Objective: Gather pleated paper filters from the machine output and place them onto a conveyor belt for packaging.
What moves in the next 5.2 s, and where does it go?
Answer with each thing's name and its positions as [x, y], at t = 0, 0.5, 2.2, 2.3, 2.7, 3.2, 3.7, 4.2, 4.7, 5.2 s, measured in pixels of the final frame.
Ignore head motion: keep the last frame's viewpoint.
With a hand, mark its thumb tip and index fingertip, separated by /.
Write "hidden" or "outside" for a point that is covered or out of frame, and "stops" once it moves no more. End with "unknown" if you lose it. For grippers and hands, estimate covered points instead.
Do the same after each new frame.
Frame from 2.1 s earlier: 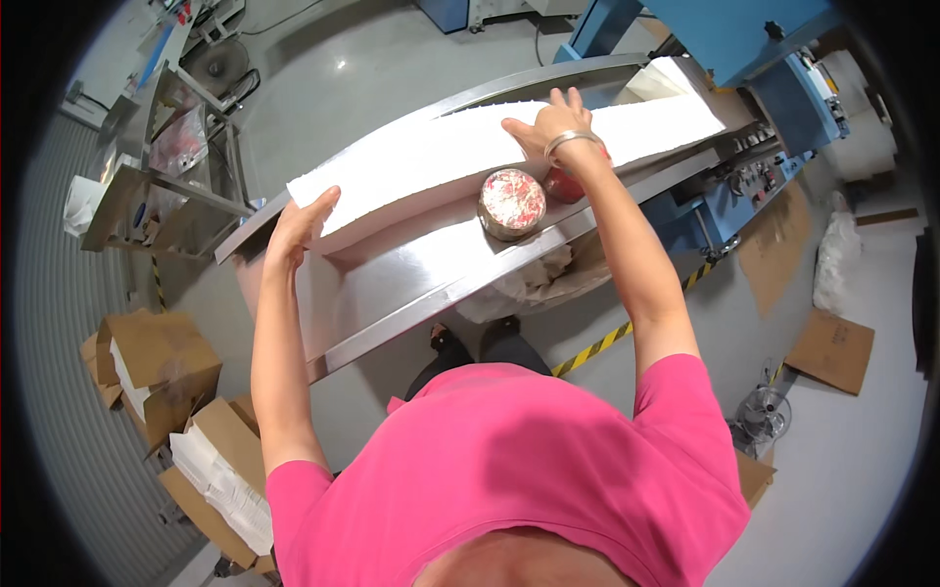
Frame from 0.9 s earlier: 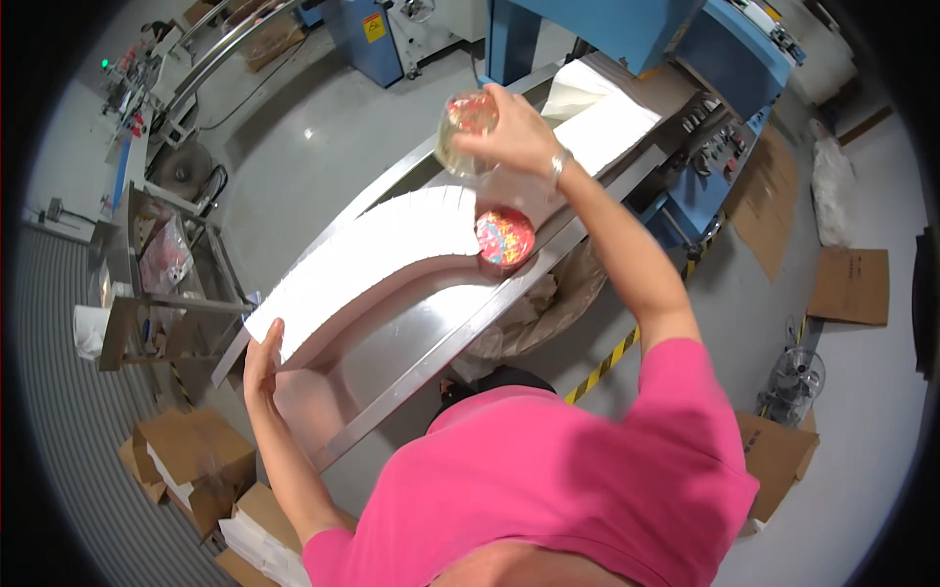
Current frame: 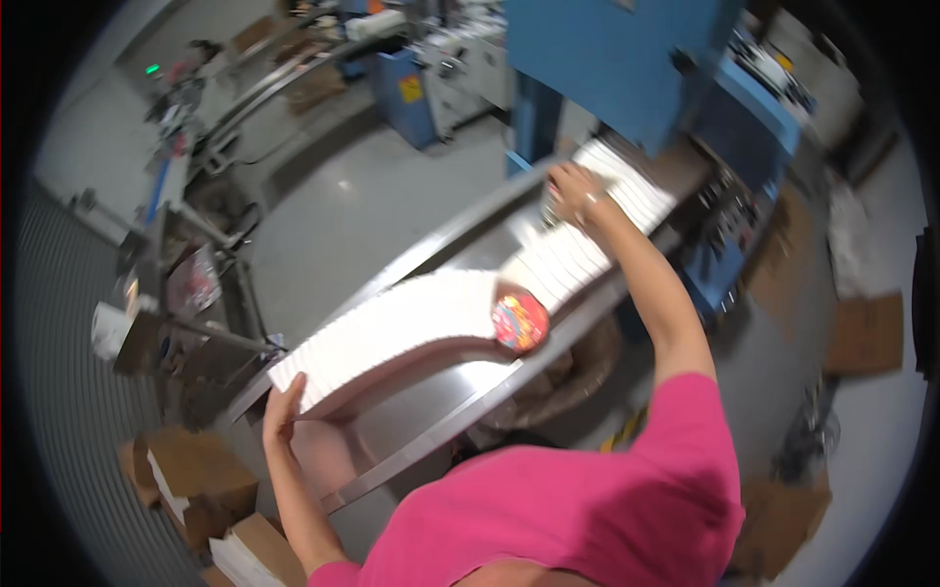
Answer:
long stack of white folded paper filters: [385, 327] [390, 315] [318, 410] [312, 409] [219, 435] [196, 371] [193, 247] [186, 194] [165, 215] [157, 255]
left hand: [301, 377]/[299, 365] [299, 361]/[302, 354] [278, 437]/[268, 413] [272, 440]/[263, 415] [201, 467]/[197, 445] [175, 398]/[178, 384] [165, 272]/[170, 255] [165, 225]/[166, 217] [153, 261]/[149, 270] [149, 283]/[157, 296]
right hand: [560, 207]/[551, 178] [537, 187]/[536, 172] [372, 376]/[379, 350] [366, 381]/[374, 352] [249, 425]/[251, 390] [228, 371]/[236, 349] [227, 248]/[245, 222] [209, 182]/[219, 165] [170, 191]/[174, 183] [156, 230]/[160, 230]

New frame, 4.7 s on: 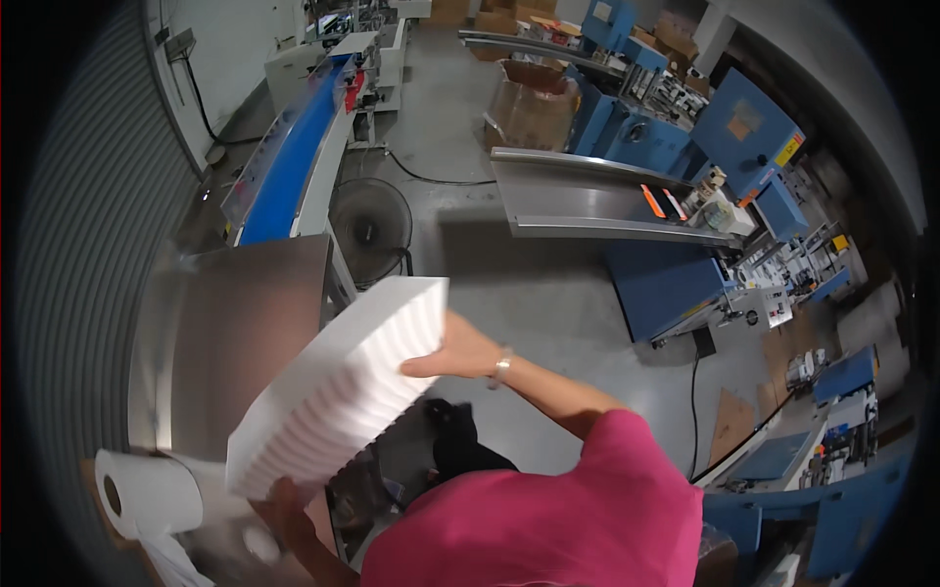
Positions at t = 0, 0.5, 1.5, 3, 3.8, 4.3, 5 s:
long stack of white folded paper filters: [341, 386] [260, 402] [263, 364] [272, 367] [272, 359] [266, 356] [266, 348]
left hand: [285, 478]/[253, 463] [248, 482]/[255, 489] [246, 456]/[247, 478] [253, 449]/[255, 472] [253, 434]/[251, 457] [254, 429]/[252, 453] unknown
right hand: [406, 372]/[396, 313] [268, 346]/[265, 317] [259, 279]/[265, 287] [266, 254]/[274, 273] [266, 245]/[271, 267] [282, 276]/[284, 275] [267, 259]/[269, 276]

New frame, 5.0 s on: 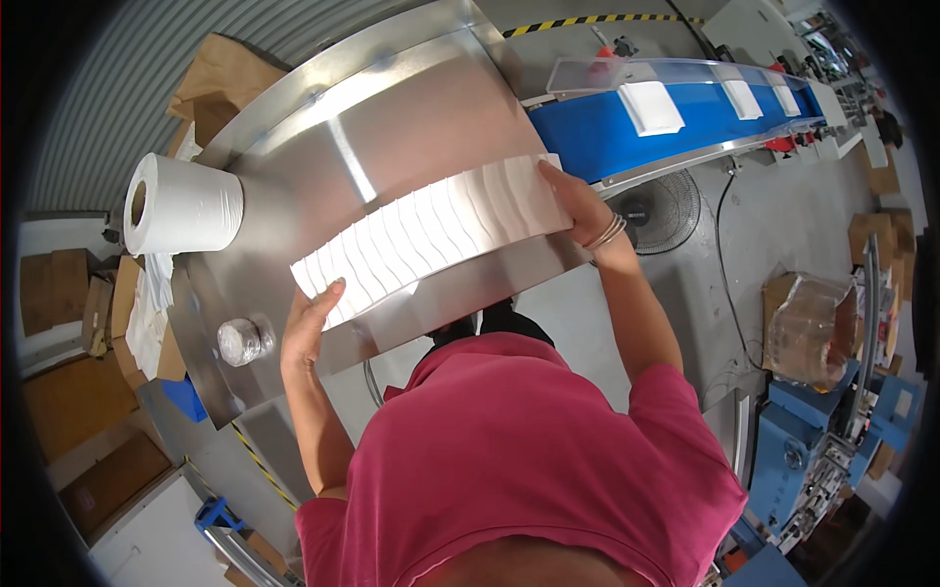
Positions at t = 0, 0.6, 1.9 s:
long stack of white folded paper filters: [429, 230] [434, 229] [452, 224]
right hand: [542, 170]/[523, 177] [537, 172]/[524, 182] [564, 164]/[555, 157]

